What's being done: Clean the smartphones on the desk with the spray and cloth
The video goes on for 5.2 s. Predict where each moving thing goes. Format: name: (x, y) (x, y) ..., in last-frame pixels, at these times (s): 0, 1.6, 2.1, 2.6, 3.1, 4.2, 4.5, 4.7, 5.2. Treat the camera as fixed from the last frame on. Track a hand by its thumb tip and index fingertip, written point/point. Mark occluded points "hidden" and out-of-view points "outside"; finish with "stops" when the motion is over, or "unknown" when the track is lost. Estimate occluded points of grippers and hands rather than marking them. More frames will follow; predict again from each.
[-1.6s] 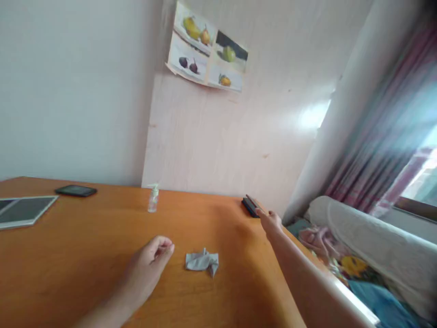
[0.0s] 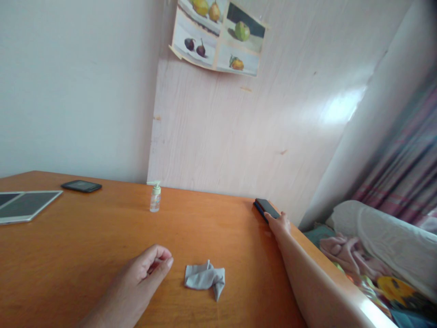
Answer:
white smartphone: (29, 206) (29, 206) (29, 206) (29, 206) (24, 211) (113, 259) (143, 268) (155, 280) (149, 289)
left hand: (175, 260)/(171, 268) (173, 260)/(171, 265) (158, 255)/(159, 259) (102, 228)/(99, 227) (53, 225)/(40, 216) (120, 285)/(111, 250) (134, 301)/(142, 272) (153, 296)/(152, 273) (146, 212)/(139, 208)
right hand: (266, 213)/(282, 213) (261, 224)/(257, 228) (214, 242)/(219, 256) (215, 243)/(219, 254) (215, 239)/(217, 253) stops

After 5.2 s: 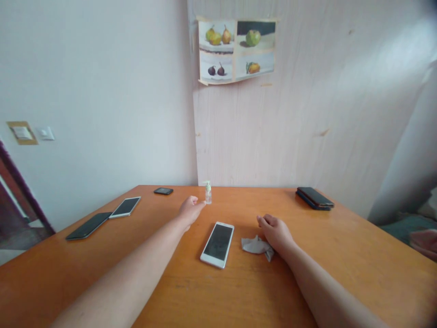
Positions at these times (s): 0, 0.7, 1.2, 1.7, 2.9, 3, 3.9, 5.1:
small clear spray bottle: (208, 193) (208, 192) (231, 222) (247, 240) (244, 243) (248, 242) (247, 230) (212, 189)
left hand: (205, 202)/(199, 200) (214, 194)/(211, 196) (238, 226)/(238, 226) (218, 228)/(217, 231) (202, 211)/(201, 216) (200, 211)/(200, 215) (191, 210)/(191, 214) (196, 216)/(198, 219)
right hand: (258, 217)/(262, 230) (259, 217)/(263, 229) (245, 222)/(242, 212) (240, 229)/(241, 218) (234, 238)/(239, 220) (237, 234)/(242, 221) (237, 222)/(241, 218) (209, 182)/(212, 180)

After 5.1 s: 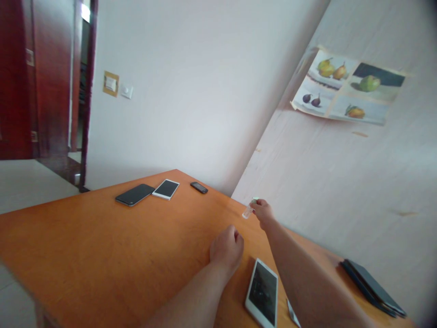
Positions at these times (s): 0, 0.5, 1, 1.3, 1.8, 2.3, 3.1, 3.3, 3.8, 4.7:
white smartphone: (263, 292) (263, 292) (263, 292) (263, 292) (263, 292) (260, 291) (260, 299) (264, 300) (272, 304) (276, 294)
grey cleaning cloth: (293, 313) (293, 313) (293, 313) (293, 313) (283, 288) (267, 293) (274, 279) (276, 276) (288, 280) (289, 279)
left hand: (238, 236)/(237, 240) (238, 236)/(237, 240) (240, 237)/(238, 240) (244, 239)/(243, 242) (266, 245)/(263, 245) (273, 250)/(265, 255) (273, 252)/(267, 255) (273, 251)/(267, 255) (295, 301)/(278, 276) outside/(260, 287)
right hand: (250, 201)/(252, 199) (247, 204)/(248, 202) (261, 220)/(260, 219) (297, 286)/(302, 296) (288, 288)/(285, 290) (272, 302)/(262, 297) (268, 299)/(256, 294) (278, 284)/(272, 276) (293, 282)/(293, 273) (295, 284)/(294, 286)

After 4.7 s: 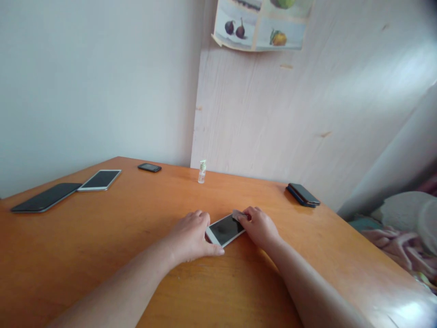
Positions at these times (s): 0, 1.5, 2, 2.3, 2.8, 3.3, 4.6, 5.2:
grey cleaning cloth: (238, 215) (236, 213) (239, 215) (217, 236) (222, 235) (228, 230) (252, 233) (246, 240)
left hand: (222, 252)/(209, 231) (224, 253)/(210, 230) (224, 253)/(210, 230) (224, 252)/(209, 232) (224, 252)/(210, 232) (225, 253)/(210, 232) (221, 249)/(215, 227) (217, 246)/(219, 226)
right hand: (242, 217)/(243, 219) (237, 214)/(234, 215) (240, 216)/(236, 217) (228, 231)/(225, 234) (232, 234)/(232, 238) (236, 231)/(236, 235) (244, 218)/(244, 210) (235, 223)/(239, 208)

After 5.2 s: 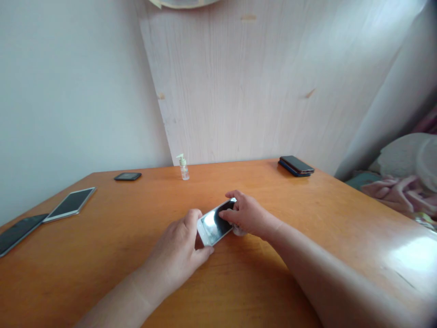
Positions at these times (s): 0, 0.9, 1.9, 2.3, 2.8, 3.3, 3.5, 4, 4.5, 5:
grey cleaning cloth: (238, 230) (236, 228) (236, 228) (233, 210) (230, 210) (228, 206) (203, 232) (204, 236) (206, 233) (215, 227)
left hand: (205, 246)/(203, 224) (206, 247)/(203, 225) (207, 247)/(202, 225) (212, 246)/(200, 230) (214, 249)/(197, 232) (215, 250)/(198, 232) (213, 246)/(199, 232) (212, 245)/(199, 224) (212, 244)/(201, 221) (213, 246)/(202, 227)
right hand: (223, 215)/(226, 198) (224, 210)/(225, 199) (221, 209)/(225, 197) (229, 201)/(231, 202) (230, 209)/(233, 213) (230, 206)/(225, 208) (211, 226)/(199, 224) (208, 233)/(193, 231) (212, 228)/(200, 225) (217, 225)/(213, 229)

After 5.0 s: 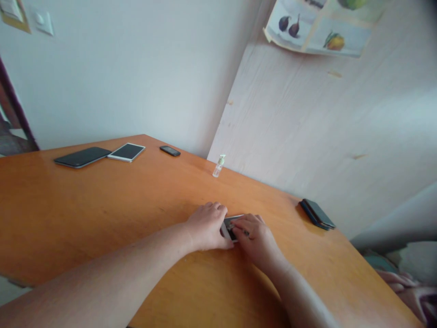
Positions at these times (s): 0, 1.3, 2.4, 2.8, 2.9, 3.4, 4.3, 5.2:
grey cleaning cloth: (235, 229) (253, 228) (256, 225) (245, 227) (254, 222) (250, 222) (227, 232) (245, 231)
left hand: (231, 244)/(225, 223) (232, 248)/(225, 225) (232, 251)/(223, 227) (232, 252)/(224, 227) (232, 251)/(224, 227) (232, 251)/(226, 226) (231, 248)/(232, 212) (231, 249)/(228, 221)
right hand: (239, 228)/(232, 229) (256, 229)/(258, 233) (256, 225)/(257, 230) (250, 227)/(246, 230) (256, 223)/(252, 225) (252, 223)/(246, 222) (235, 236)/(218, 234) (252, 233)/(244, 233)

